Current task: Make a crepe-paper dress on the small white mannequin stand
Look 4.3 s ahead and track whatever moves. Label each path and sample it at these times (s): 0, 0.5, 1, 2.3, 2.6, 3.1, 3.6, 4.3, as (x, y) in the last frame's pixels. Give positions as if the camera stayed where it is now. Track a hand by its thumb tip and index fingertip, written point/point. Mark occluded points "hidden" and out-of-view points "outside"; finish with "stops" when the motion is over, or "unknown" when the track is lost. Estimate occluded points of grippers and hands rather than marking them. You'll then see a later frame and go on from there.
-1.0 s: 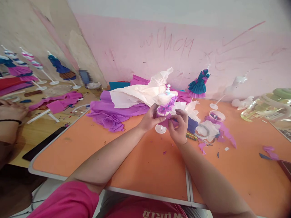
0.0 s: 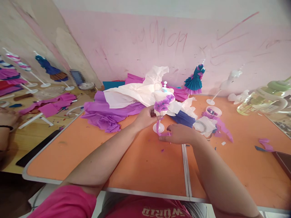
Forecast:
small purple crepe-paper piece: (160, 131) (155, 140) (155, 135) (165, 125) (165, 126) (166, 125) (164, 125) (162, 120)
left hand: (164, 117)/(163, 111) (160, 122)/(161, 109) (140, 134)/(150, 128) (154, 114)/(152, 112) (154, 111)/(153, 109) (155, 108)/(159, 106) (156, 107)/(162, 104) (153, 104)/(161, 108)
right hand: (161, 137)/(169, 135) (165, 142)/(164, 146) (157, 130)/(163, 135) (163, 114)/(166, 112) (164, 114)/(166, 112) (165, 113)/(167, 113) (164, 114)/(167, 116) (169, 118)/(168, 118)

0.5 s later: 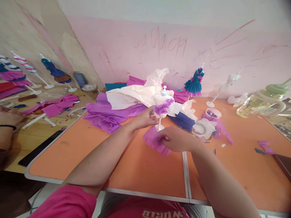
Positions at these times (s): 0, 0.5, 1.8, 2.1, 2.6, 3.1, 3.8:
small purple crepe-paper piece: (156, 140) (155, 136) (165, 126) (165, 127) (166, 126) (164, 127) (162, 121)
left hand: (160, 123)/(162, 111) (141, 134)/(150, 129) (154, 116)/(152, 114) (155, 112)/(154, 111) (156, 109)/(159, 108) (156, 109)/(162, 106) (154, 106)/(161, 110)
right hand: (165, 143)/(164, 146) (157, 131)/(163, 136) (163, 116)/(166, 114) (164, 116)/(166, 113) (165, 115)/(167, 115) (164, 116)/(167, 117) (169, 119)/(168, 119)

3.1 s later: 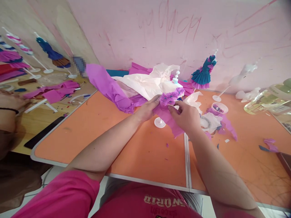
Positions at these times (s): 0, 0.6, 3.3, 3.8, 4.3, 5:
small white mannequin stand with cream and purple ruffled bodice: (169, 99) (165, 98) hidden (157, 124) (178, 106) (185, 100)
small purple crepe-paper piece: (170, 118) (168, 112) (168, 131) (169, 137) (172, 120) (179, 112)
right hand: (170, 107)/(173, 109) (176, 110)/(175, 111) (169, 125)/(164, 124) (169, 132)/(160, 129) (179, 117)/(174, 99) (186, 109)/(184, 92)

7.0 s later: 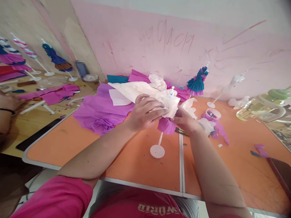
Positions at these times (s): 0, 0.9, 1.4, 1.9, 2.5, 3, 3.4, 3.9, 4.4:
small white mannequin stand with cream and purple ruffled bodice: (167, 112) (174, 110) (175, 110) (175, 110) (169, 112) (165, 110) (159, 103) stops
small purple crepe-paper piece: (167, 126) (172, 125) (174, 125) (172, 122) (164, 123) (161, 121) (157, 116) (155, 117) (156, 119)
left hand: (162, 113)/(167, 112) (161, 114)/(161, 109) (162, 115)/(163, 115) (163, 113)/(161, 103) (164, 118)/(168, 105) (163, 109)/(166, 103) (158, 104)/(161, 105) (155, 102)/(158, 103) (153, 102)/(158, 104)
right hand: (170, 119)/(166, 105) (176, 120)/(174, 100) (176, 121)/(176, 99) (176, 119)/(174, 99) (170, 120)/(168, 104) (165, 117)/(168, 102) (165, 116)/(168, 112) (163, 113)/(163, 116) (166, 112)/(164, 118)

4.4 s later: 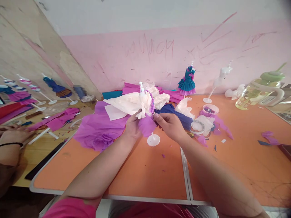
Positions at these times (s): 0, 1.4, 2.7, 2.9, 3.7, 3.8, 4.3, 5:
small white mannequin stand with cream and purple ruffled bodice: (146, 112) (155, 114) (156, 116) (158, 116) (149, 110) (150, 110) (154, 112) (158, 114)
small purple crepe-paper piece: (147, 126) (153, 123) (153, 127) (155, 127) (152, 119) (151, 119) (152, 123) (151, 125)
left hand: (142, 111)/(147, 111) (155, 117)/(156, 112) (156, 119)/(155, 112) (156, 126)/(155, 114) (150, 113)/(146, 110) (149, 113)/(146, 110) (154, 116)/(150, 112) (153, 116)/(154, 113)
right hand: (154, 117)/(154, 124) (156, 117)/(161, 110) (156, 118)/(161, 111) (157, 116)/(163, 112) (156, 125)/(158, 110) (160, 123)/(156, 112) (158, 123)/(152, 116) (157, 125)/(151, 117)

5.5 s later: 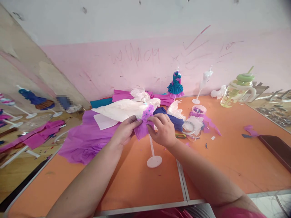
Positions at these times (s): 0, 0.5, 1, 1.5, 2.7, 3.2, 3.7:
left hand: (143, 120)/(143, 118) (143, 120)/(143, 117) (142, 119)/(141, 115) (142, 124)/(139, 117) (139, 124)/(139, 123) (143, 126)/(145, 126) (142, 121)/(142, 117)
right hand: (149, 125)/(147, 120) (153, 125)/(156, 109) (148, 121)/(150, 118) (144, 123)/(146, 115) (142, 126)/(145, 116) (146, 127)/(148, 118) unknown

